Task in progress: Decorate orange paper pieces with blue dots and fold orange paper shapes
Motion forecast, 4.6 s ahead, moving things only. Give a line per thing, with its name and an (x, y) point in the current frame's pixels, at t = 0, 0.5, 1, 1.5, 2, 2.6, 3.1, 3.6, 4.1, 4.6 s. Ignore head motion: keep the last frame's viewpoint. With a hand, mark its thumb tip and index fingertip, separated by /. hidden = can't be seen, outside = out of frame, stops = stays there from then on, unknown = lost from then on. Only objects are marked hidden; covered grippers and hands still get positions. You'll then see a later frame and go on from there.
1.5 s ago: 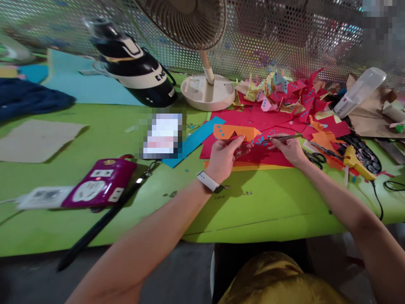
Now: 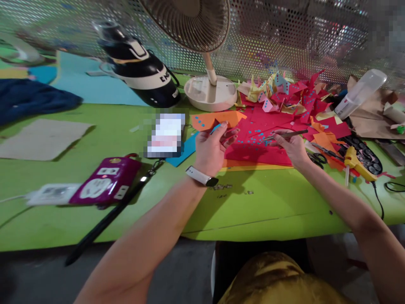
folded orange paper with blue dots: (218, 120) (222, 122) (226, 125) (231, 127) (231, 128) (233, 128) (232, 129) (248, 140) (251, 142) (251, 142)
metal tweezers: (287, 135) (280, 138) (279, 143) (280, 142) (278, 145) (279, 146) (281, 145) (291, 144) stops
left hand: (228, 122)/(225, 122) (232, 123)/(229, 125) (237, 128)/(233, 128) (241, 131)/(237, 130) (241, 131)/(238, 130) (242, 132)/(239, 130) (243, 133)/(240, 131) (262, 147)/(258, 147) (264, 150)/(260, 150) (265, 150)/(261, 151)
right hand: (273, 135)/(273, 134) (265, 140)/(268, 140) (265, 145)/(266, 146) (265, 143)/(267, 145) (264, 147)/(264, 147) (264, 147)/(263, 147) (267, 147)/(266, 146) (275, 143)/(272, 142) (273, 146)/(270, 144) (275, 144)/(273, 142)

